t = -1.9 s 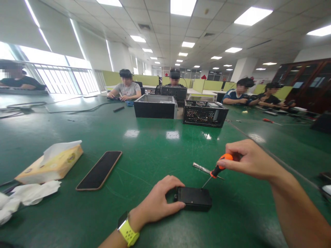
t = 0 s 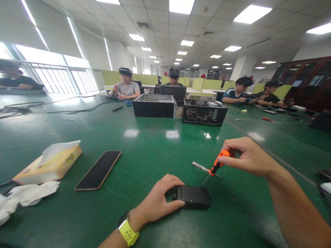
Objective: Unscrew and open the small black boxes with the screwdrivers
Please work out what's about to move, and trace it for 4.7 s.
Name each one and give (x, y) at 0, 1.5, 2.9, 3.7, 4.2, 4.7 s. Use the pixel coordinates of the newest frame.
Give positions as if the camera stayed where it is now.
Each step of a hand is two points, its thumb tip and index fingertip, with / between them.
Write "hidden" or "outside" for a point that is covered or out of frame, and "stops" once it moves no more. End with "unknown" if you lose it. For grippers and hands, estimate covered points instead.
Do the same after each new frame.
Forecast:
orange and black screwdriver: (215, 168) (208, 177) (209, 182) stops
right hand: (217, 159)/(226, 162) (210, 166)/(222, 169) (210, 175)/(229, 174) (216, 176)/(225, 175) (217, 179)/(223, 176) (220, 177)/(211, 169)

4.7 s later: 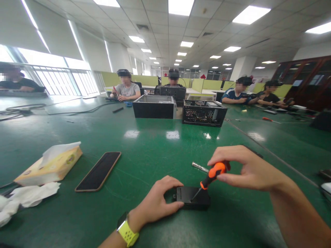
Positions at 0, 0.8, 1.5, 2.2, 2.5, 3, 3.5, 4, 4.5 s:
right hand: (218, 177)/(209, 169) (214, 175)/(215, 170) (215, 177)/(220, 172) (219, 180)/(218, 172) (217, 181)/(222, 175) (216, 180)/(234, 176) (218, 177)/(210, 168) (219, 179)/(213, 173) (220, 176)/(217, 171)

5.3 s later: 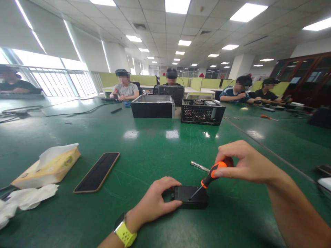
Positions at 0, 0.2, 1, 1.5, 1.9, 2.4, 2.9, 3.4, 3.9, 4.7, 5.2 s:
orange and black screwdriver: (208, 179) (208, 178) (207, 180) (199, 147) (200, 157) stops
slim clear tester screwdriver: (203, 168) (203, 168) (203, 168) (203, 168) (203, 168) (201, 171) (224, 173) (220, 176) (223, 180) (218, 202) (217, 197)
right hand: (215, 174)/(221, 172) (220, 175)/(212, 170) (210, 175)/(226, 173) (206, 146)/(205, 144) (207, 158)/(207, 155) (202, 171)/(198, 166) (225, 171)/(227, 170) (219, 174)/(221, 173) (226, 182)/(226, 179) (225, 198)/(225, 203) (224, 196)/(226, 198)

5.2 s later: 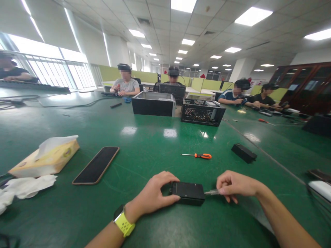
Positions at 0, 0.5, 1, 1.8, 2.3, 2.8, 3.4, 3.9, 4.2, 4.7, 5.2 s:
orange and black screwdriver: (200, 156) (200, 156) (200, 156) (200, 156) (200, 156) (200, 156) (200, 156) (200, 156) (200, 156) (208, 148) (210, 166)
slim clear tester screwdriver: (216, 192) (215, 186) (209, 183) (266, 160) (257, 156) (214, 172) (202, 168) (199, 169) (204, 169) stops
small black box: (188, 193) (193, 190) (190, 191) (244, 171) stops
small black box: (244, 153) (244, 153) (244, 153) (244, 153) (244, 153) (196, 173) (179, 188) stops
left hand: (179, 199)/(181, 184) (179, 198)/(180, 184) (178, 199)/(181, 183) (178, 195)/(179, 179) (177, 193)/(179, 179) (178, 191)/(177, 167) (177, 195)/(178, 182) stops
right hand: (220, 193)/(222, 195) (220, 195)/(219, 196) (201, 202)/(195, 183) (253, 165)/(250, 163) (247, 153)/(252, 155) (204, 176)/(202, 167) (198, 171)/(195, 170) (203, 164)/(201, 161) (207, 158)/(205, 152) (216, 151)/(213, 153) (219, 157)/(216, 158)

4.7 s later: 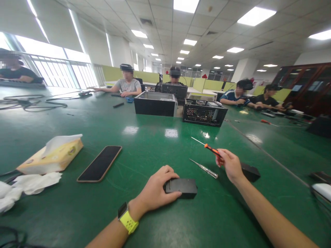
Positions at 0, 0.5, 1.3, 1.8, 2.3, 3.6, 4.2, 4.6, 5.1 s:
orange and black screwdriver: (210, 148) (212, 166) (211, 165) (204, 161) (207, 163) (203, 162) (193, 163) (192, 166) (193, 166)
right hand: (218, 152)/(215, 153) (221, 158)/(218, 159) (221, 160)/(218, 155) (207, 155)/(214, 158) (213, 159)/(216, 160) (206, 159)/(207, 156) (200, 154)/(195, 149) (197, 158)/(193, 152) (198, 159)/(194, 152)

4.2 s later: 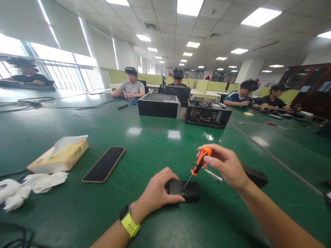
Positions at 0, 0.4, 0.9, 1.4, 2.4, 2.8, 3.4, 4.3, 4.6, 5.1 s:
orange and black screwdriver: (198, 166) (197, 169) (198, 170) (196, 172) (204, 176) (205, 175) (207, 175) (197, 156) stops
slim clear tester screwdriver: (210, 173) (210, 173) (210, 173) (210, 173) (210, 173) (210, 173) (210, 173) (209, 176) (221, 177) (221, 180)
right hand: (204, 158)/(199, 151) (202, 161)/(197, 154) (203, 162)/(198, 155) (200, 165)/(197, 159) (205, 170)/(215, 170) (209, 171)/(211, 169) (214, 171)/(214, 167) (212, 179)/(215, 179) (223, 178)/(223, 177) (223, 182)/(224, 180)

